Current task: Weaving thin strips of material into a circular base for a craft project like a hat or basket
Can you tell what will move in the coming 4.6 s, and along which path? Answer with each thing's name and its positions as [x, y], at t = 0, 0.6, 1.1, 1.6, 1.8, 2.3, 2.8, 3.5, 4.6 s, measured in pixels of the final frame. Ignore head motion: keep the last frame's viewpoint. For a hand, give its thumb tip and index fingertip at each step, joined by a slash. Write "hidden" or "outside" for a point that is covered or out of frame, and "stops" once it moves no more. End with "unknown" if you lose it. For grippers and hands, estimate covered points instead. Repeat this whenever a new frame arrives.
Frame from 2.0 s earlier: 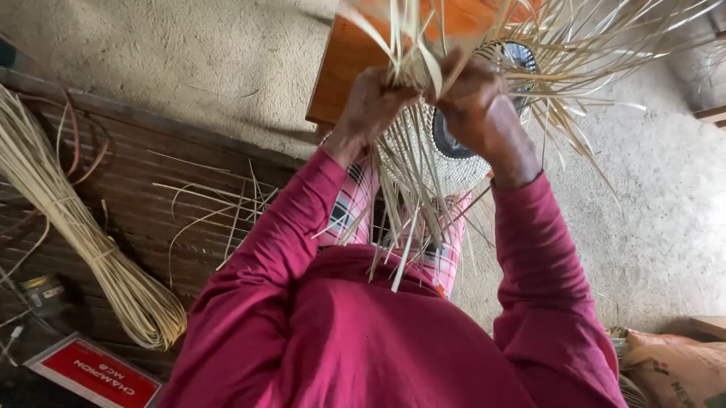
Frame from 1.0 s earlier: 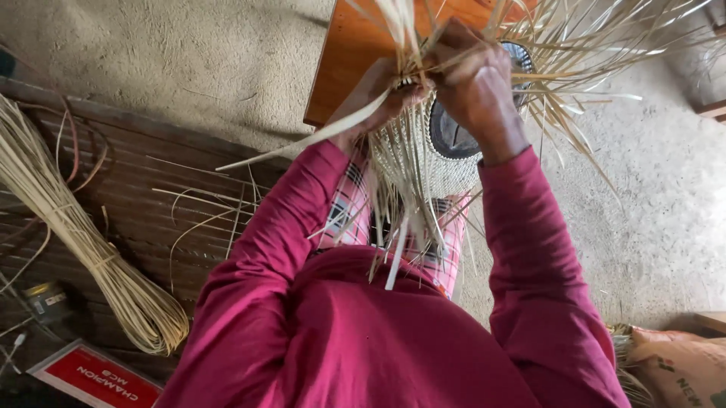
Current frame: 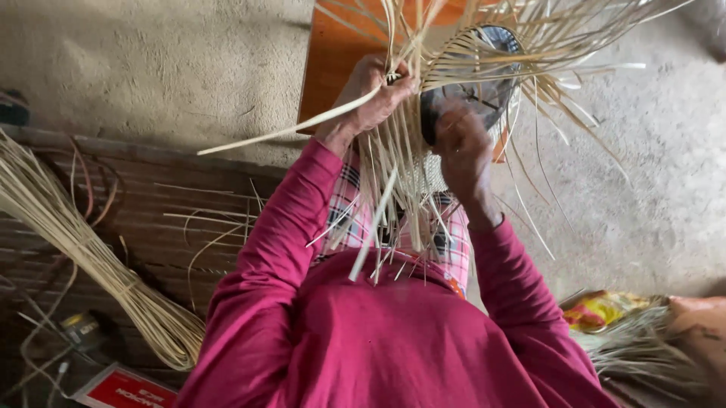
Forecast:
partly woven straw basket on dark mold: [445, 102] [450, 100] [446, 113] [453, 96] [455, 95] [466, 98] [458, 99] [443, 100] [427, 109]
left hand: [414, 83]/[410, 84] [421, 88]/[417, 84] [420, 76]/[416, 88] [416, 82]/[405, 68] [419, 82]/[413, 69] [401, 56]/[413, 65] [381, 84]/[415, 71] [380, 94]/[352, 26] [350, 125]/[348, 144]
right hand: [438, 124]/[440, 125] [446, 102]/[440, 111] [463, 39]/[449, 59] [387, 154]/[385, 152] [435, 86]/[432, 98] [422, 62]/[427, 70] [349, 117]/[341, 137] [339, 161]/[330, 159] [406, 131]/[394, 113]

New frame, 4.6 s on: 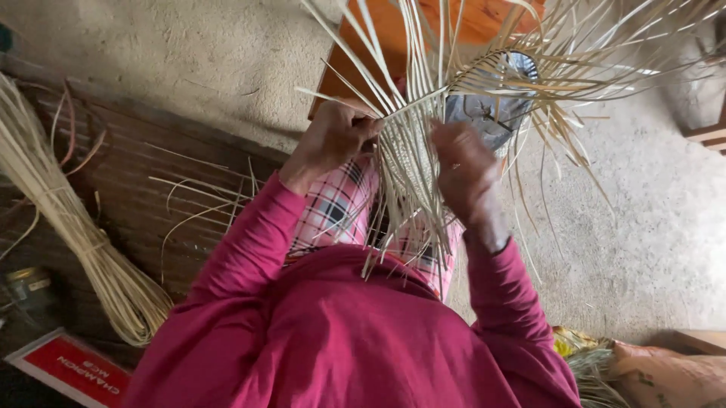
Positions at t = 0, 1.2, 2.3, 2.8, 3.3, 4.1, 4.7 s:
left hand: [381, 126]/[374, 145] [381, 129]/[381, 119] [382, 120]/[383, 125] [396, 124]/[396, 120] [396, 121]/[398, 107] [398, 107]/[394, 113] [398, 105]/[401, 101]
right hand: [433, 142]/[425, 122] [379, 103]/[385, 111] [406, 106]/[389, 112] [405, 103]/[398, 105] [392, 96]/[400, 102] [395, 97]/[395, 104] [409, 92]/[413, 105]

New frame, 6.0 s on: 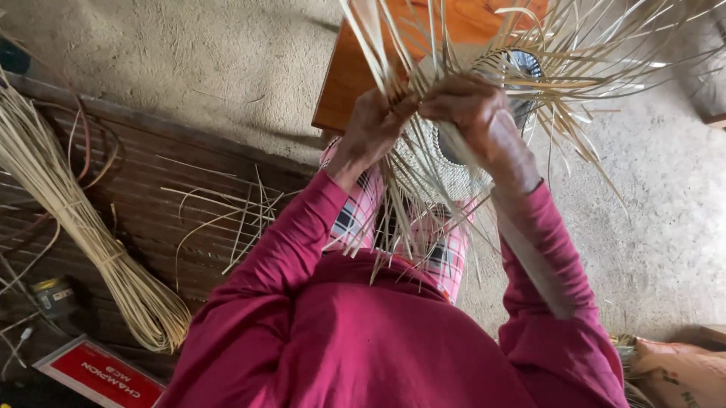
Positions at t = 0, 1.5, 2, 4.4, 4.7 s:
partly woven straw basket on dark mold: [459, 127] [463, 130] [461, 128] [486, 122] [495, 120]
left hand: [412, 101]/[415, 93] [426, 96]/[428, 91] [430, 96]/[430, 91] [422, 98]/[426, 100] [449, 83]/[406, 90]
right hand: [426, 106]/[431, 105] [434, 74]/[437, 70] [433, 70]/[439, 73] [443, 152]/[422, 155] [444, 162]/[415, 165]

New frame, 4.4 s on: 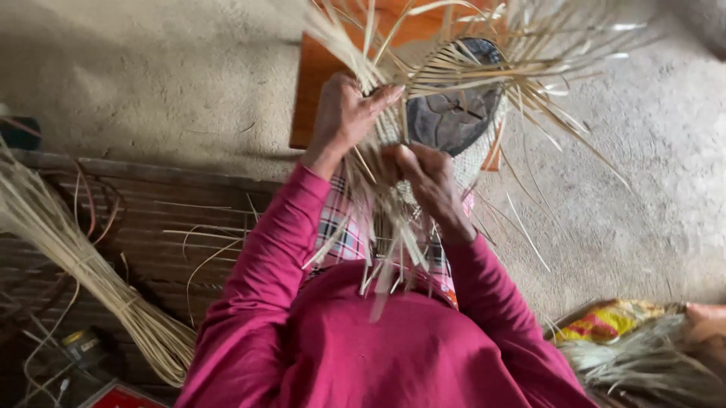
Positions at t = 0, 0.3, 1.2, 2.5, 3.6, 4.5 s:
tied bundle of straw strips: [96, 278] [96, 278] [96, 278] [87, 303] [112, 250] [28, 304]
left hand: [387, 99]/[390, 101] [393, 83]/[356, 98] [346, 132]/[323, 156] [78, 274]/[86, 260] [61, 226]/[63, 217] [123, 274]/[101, 250]
right hand: [397, 152]/[380, 158] [390, 164]/[367, 171] [374, 200]/[377, 200] [254, 305]/[237, 297] [238, 278]/[244, 275] [393, 254]/[377, 244]

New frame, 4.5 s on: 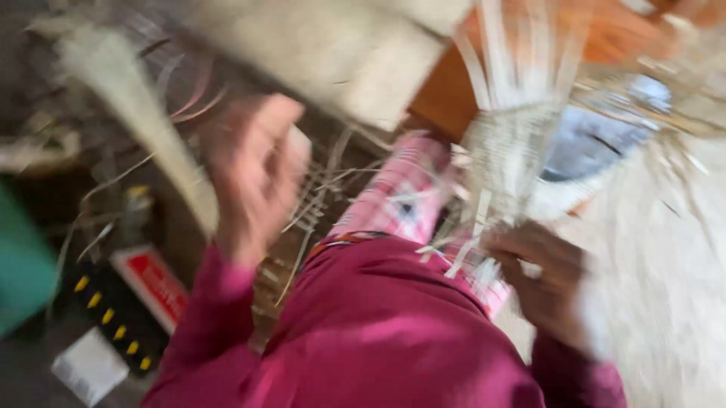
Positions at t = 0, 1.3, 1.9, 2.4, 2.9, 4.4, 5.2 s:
partly woven straw basket on dark mold: [556, 147] [556, 147] [556, 147] [556, 147] [556, 147] [558, 169] [553, 172]
single long straw strip: hidden [672, 200] [544, 189] [565, 190] [695, 267] [488, 133] [541, 131]
left hand: [305, 154]/[297, 124] [460, 156]/[452, 170] [483, 144]/[473, 144] [355, 60]/[354, 72] [665, 282]/[682, 276] [433, 115]/[451, 122] [497, 138]/[494, 142]
right hand: [504, 268]/[500, 251] outside [612, 236]/[599, 244] unknown

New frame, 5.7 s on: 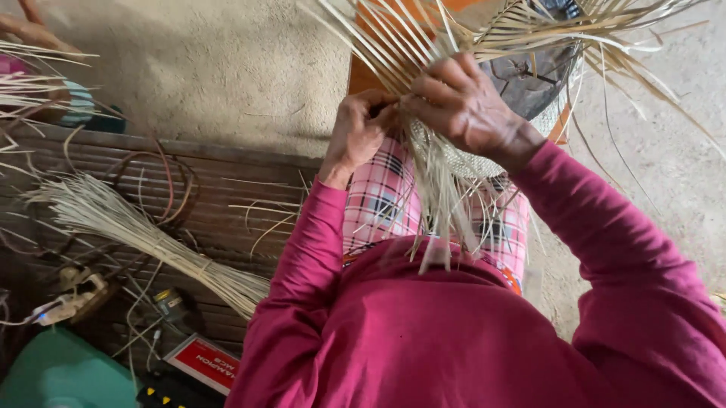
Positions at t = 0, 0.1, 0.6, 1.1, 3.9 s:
left hand: [399, 113]/[401, 113] [401, 114]/[404, 112] [398, 110]/[404, 105] [376, 127]/[384, 119] [411, 78]/[417, 77]
right hand: [412, 103]/[405, 95] [402, 95]/[411, 96] [408, 104]/[415, 101] [389, 82]/[406, 81] [428, 57]/[429, 67]

